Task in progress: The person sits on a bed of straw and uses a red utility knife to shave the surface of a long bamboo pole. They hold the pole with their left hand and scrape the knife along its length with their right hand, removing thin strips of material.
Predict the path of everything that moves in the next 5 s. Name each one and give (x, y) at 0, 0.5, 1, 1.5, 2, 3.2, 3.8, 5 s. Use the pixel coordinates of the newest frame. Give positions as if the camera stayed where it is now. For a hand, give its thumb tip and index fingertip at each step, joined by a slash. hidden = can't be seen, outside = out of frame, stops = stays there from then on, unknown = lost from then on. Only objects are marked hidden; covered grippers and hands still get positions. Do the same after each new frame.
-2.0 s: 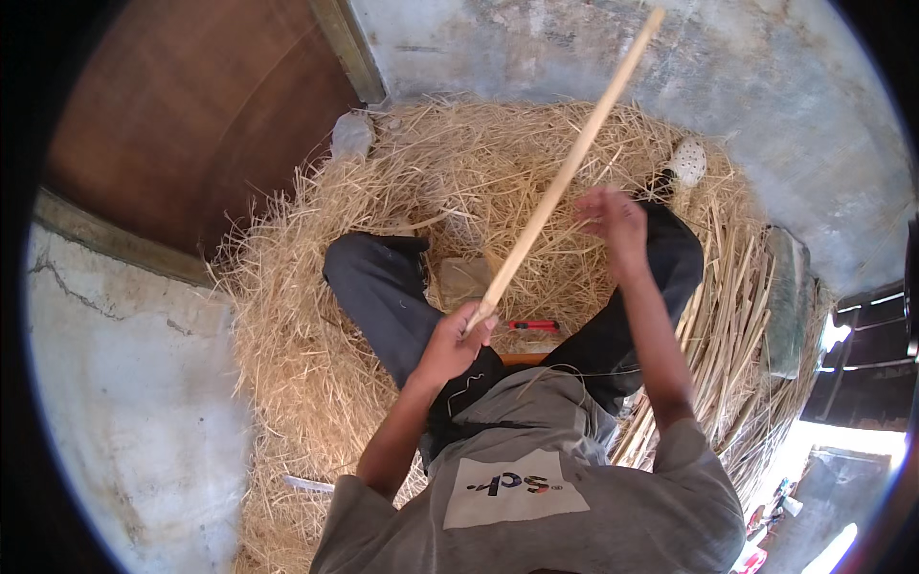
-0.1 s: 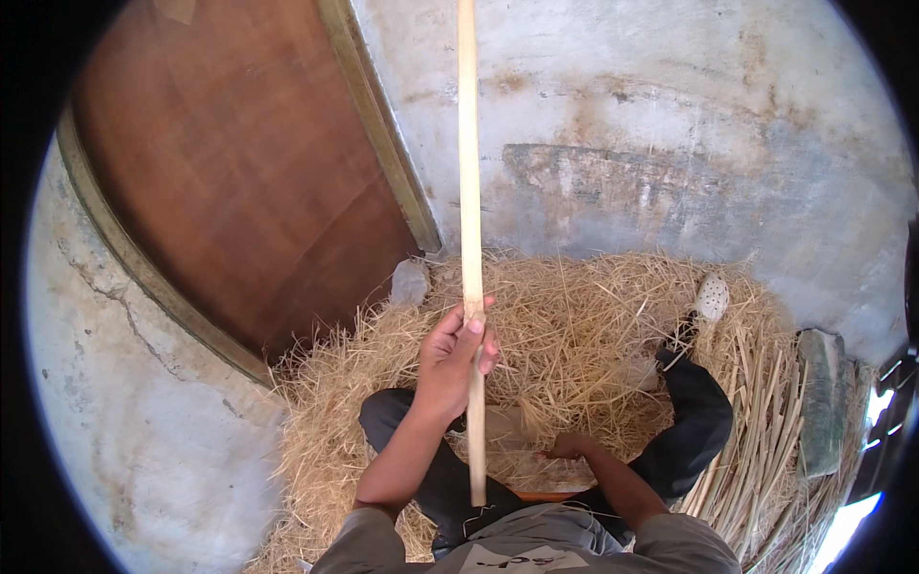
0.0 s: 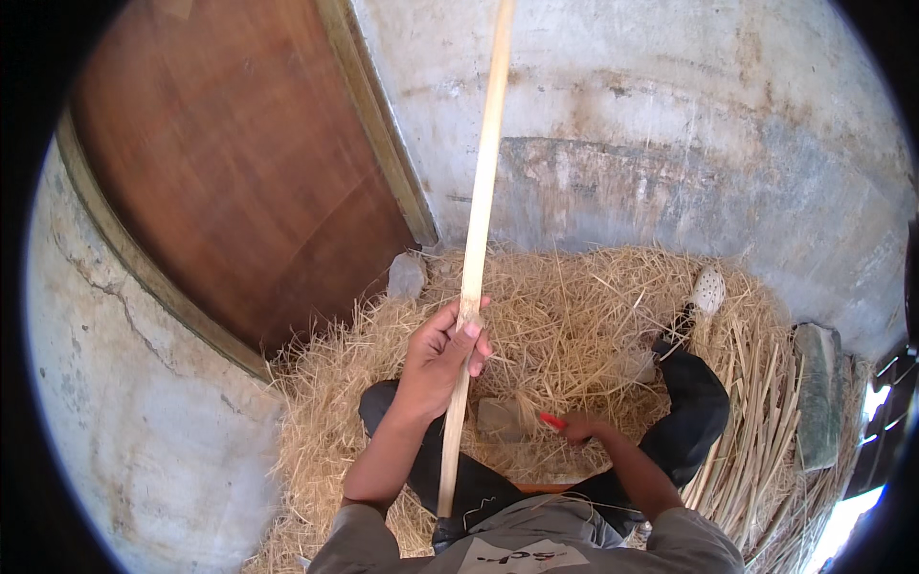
long bamboo strip: (475, 251) (521, 308) (523, 351) (530, 363) (517, 362) (504, 371) (505, 375) (515, 391)
red utility knife: (556, 422) (596, 309) (546, 370) (545, 374) (529, 385) (513, 404) (531, 355) (526, 426)
left hand: (475, 323)/(486, 301) (504, 382)/(516, 365) (515, 395)/(515, 375) (525, 412)/(524, 389) (510, 416)/(510, 393) (494, 441)/(494, 415) (485, 470)/(487, 446) (498, 456)/(513, 439)
right hand: (557, 432)/(564, 435) (582, 316)/(582, 309) (533, 380)/(550, 372) (529, 383)/(559, 374) (512, 391)/(545, 380) (502, 399)/(530, 388) (519, 349)/(547, 349) (512, 422)/(546, 408)

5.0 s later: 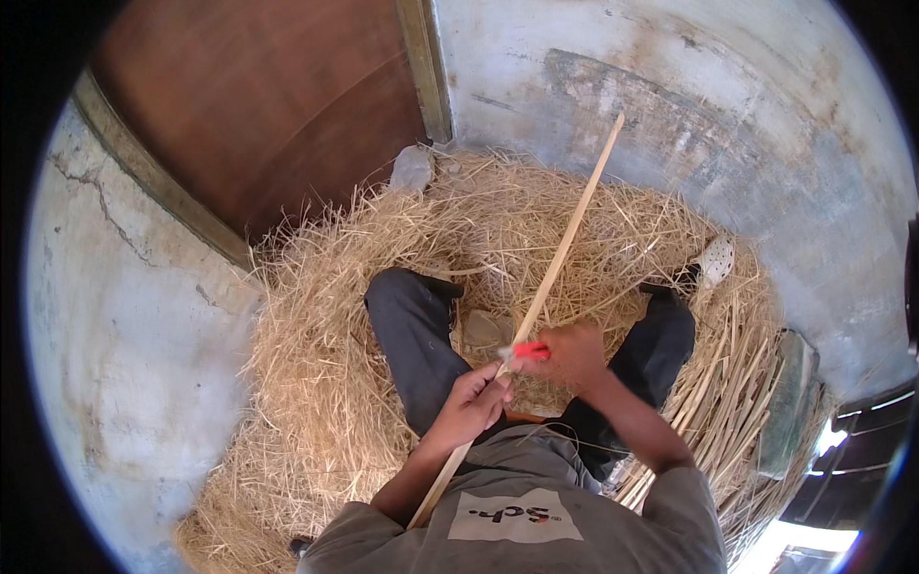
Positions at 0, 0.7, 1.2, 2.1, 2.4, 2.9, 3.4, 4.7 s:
long bamboo strip: (534, 310) (517, 292) (497, 293) (516, 298) (525, 301) (529, 302) (526, 296) (545, 295)
red utility knife: (531, 350) (527, 346) (552, 346) (543, 354) (526, 359) (525, 356) (521, 346) (561, 305)
left hand: (504, 381)/(521, 363) (486, 362)/(501, 348) (471, 358)/(486, 340) (483, 371)/(498, 349) (491, 375)/(506, 354) (496, 381)/(509, 360) (490, 383)/(503, 359) (498, 394)/(513, 369)
right hand: (521, 344)/(556, 335) (516, 361)/(545, 344) (560, 340)/(532, 343) (545, 355)/(534, 356) (513, 365)/(549, 358) (511, 356)/(552, 346) (514, 338)/(550, 329) (534, 325)/(571, 321)

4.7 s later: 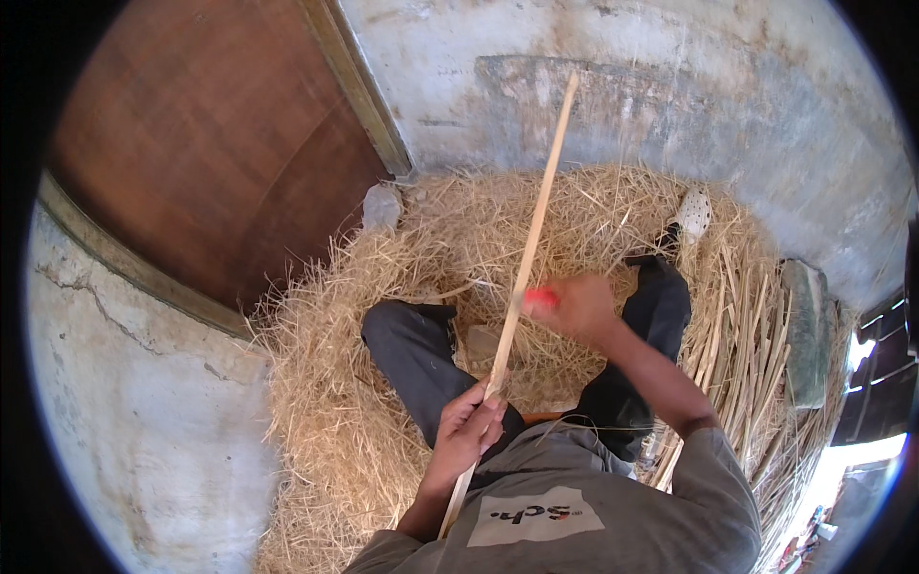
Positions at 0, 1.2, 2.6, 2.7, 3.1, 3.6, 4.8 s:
red utility knife: (540, 300) (523, 305) (592, 230) (554, 307) (538, 334) (536, 303) (537, 302)
left hand: (496, 399)/(506, 372) (481, 405)/(491, 376) (492, 429)/(507, 410) (484, 399)/(504, 385) (485, 380)/(507, 389) (478, 382)/(499, 394) (477, 400)/(496, 417)
right hand: (517, 325)/(554, 312) (503, 321)/(544, 303) (574, 229)/(602, 249) (539, 312)/(570, 306) (515, 362)/(554, 346) (509, 344)/(543, 330) (522, 305)/(549, 291)

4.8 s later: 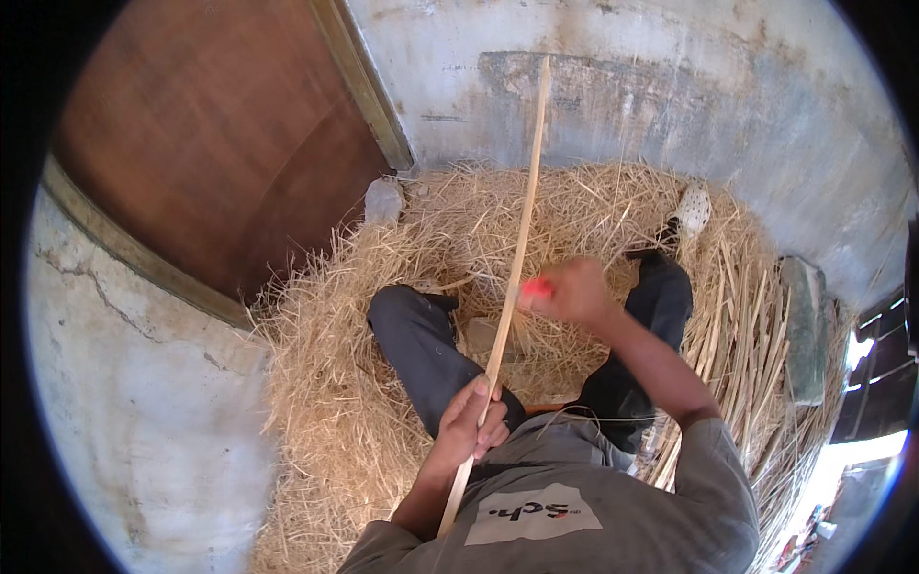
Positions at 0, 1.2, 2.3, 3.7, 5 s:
long bamboo strip: (513, 291) (573, 292) (526, 270) (572, 287) (529, 273)
red utility knife: (537, 290) (631, 147) (547, 300) (638, 148) (546, 317)
left hand: (479, 385)/(497, 403) (505, 428)/(519, 448) (497, 358)/(511, 369) (513, 426)/(521, 436) (491, 370)/(511, 383)
right hand: (522, 292)/(549, 279) (618, 138)/(636, 162) (521, 329)/(555, 312) (624, 137)/(640, 160) (521, 350)/(563, 320)

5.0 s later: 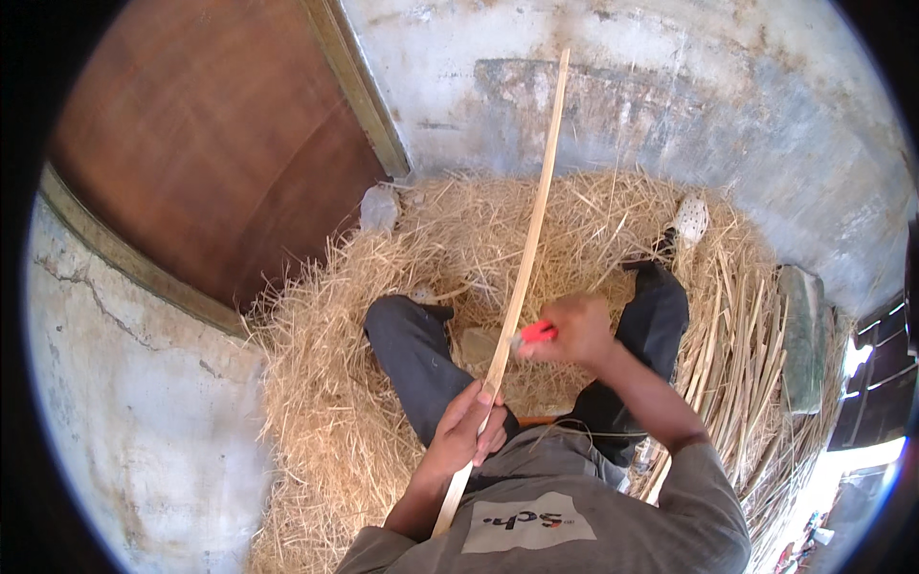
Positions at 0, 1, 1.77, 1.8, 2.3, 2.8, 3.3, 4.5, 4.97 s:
long bamboo strip: (521, 290) (532, 299) (579, 291) (581, 291) (549, 287) (525, 287) (520, 289) (603, 294) (547, 294)
red utility knife: (538, 333) (560, 288) (643, 157) (646, 157) (632, 238) (532, 362) (546, 289) (731, 118) (568, 347)
left hand: (481, 386)/(501, 400) (488, 397)/(503, 414) (497, 451)/(509, 468) (496, 453)/(509, 469) (492, 423)/(505, 434) (489, 399)/(505, 409) (486, 402)/(499, 414) (495, 480)/(507, 480) (500, 417)/(510, 426)
right hand: (513, 366)/(556, 336) (533, 313)/(571, 297) (625, 156)/(653, 165) (634, 147)/(659, 161) (626, 229)/(636, 247) (521, 356)/(563, 335) (524, 310)/(569, 284) (720, 97)/(725, 135) (546, 367)/(583, 346)

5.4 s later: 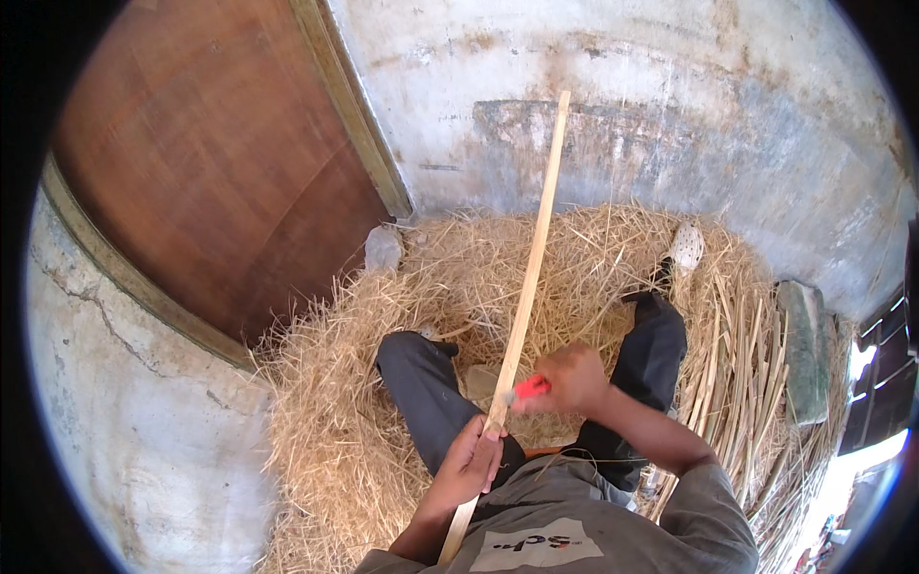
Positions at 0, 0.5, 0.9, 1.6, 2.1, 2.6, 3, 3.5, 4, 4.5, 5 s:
long bamboo strip: (521, 323) (510, 321) (535, 333) (589, 341) (507, 321) (518, 328) (517, 332) (566, 341) (583, 342) (534, 328) (533, 329)
red utility knife: (531, 387) (541, 302) (585, 241) (668, 177) (573, 331) (534, 379) (531, 370) (626, 229) (706, 192) (542, 384) (558, 334)
left hand: (494, 428)/(505, 435) (486, 427)/(494, 434) (501, 449)/(507, 457) (509, 498)/(512, 502) (482, 416)/(493, 424) (492, 412)/(508, 424) (496, 422)/(504, 432) (519, 461)/(519, 471) (507, 494)/(510, 499) (494, 408)/(512, 420) (495, 413)/(515, 430)
right hand: (517, 400)/(555, 374) (521, 316)/(556, 304) (570, 242)/(600, 246) (661, 168)/(684, 189) (561, 325)/(586, 330) (520, 380)/(555, 364) (518, 364)/(548, 350) (612, 221)/(628, 240) (695, 183)/(703, 213) (524, 407)/(561, 384) (531, 362)/(571, 348)

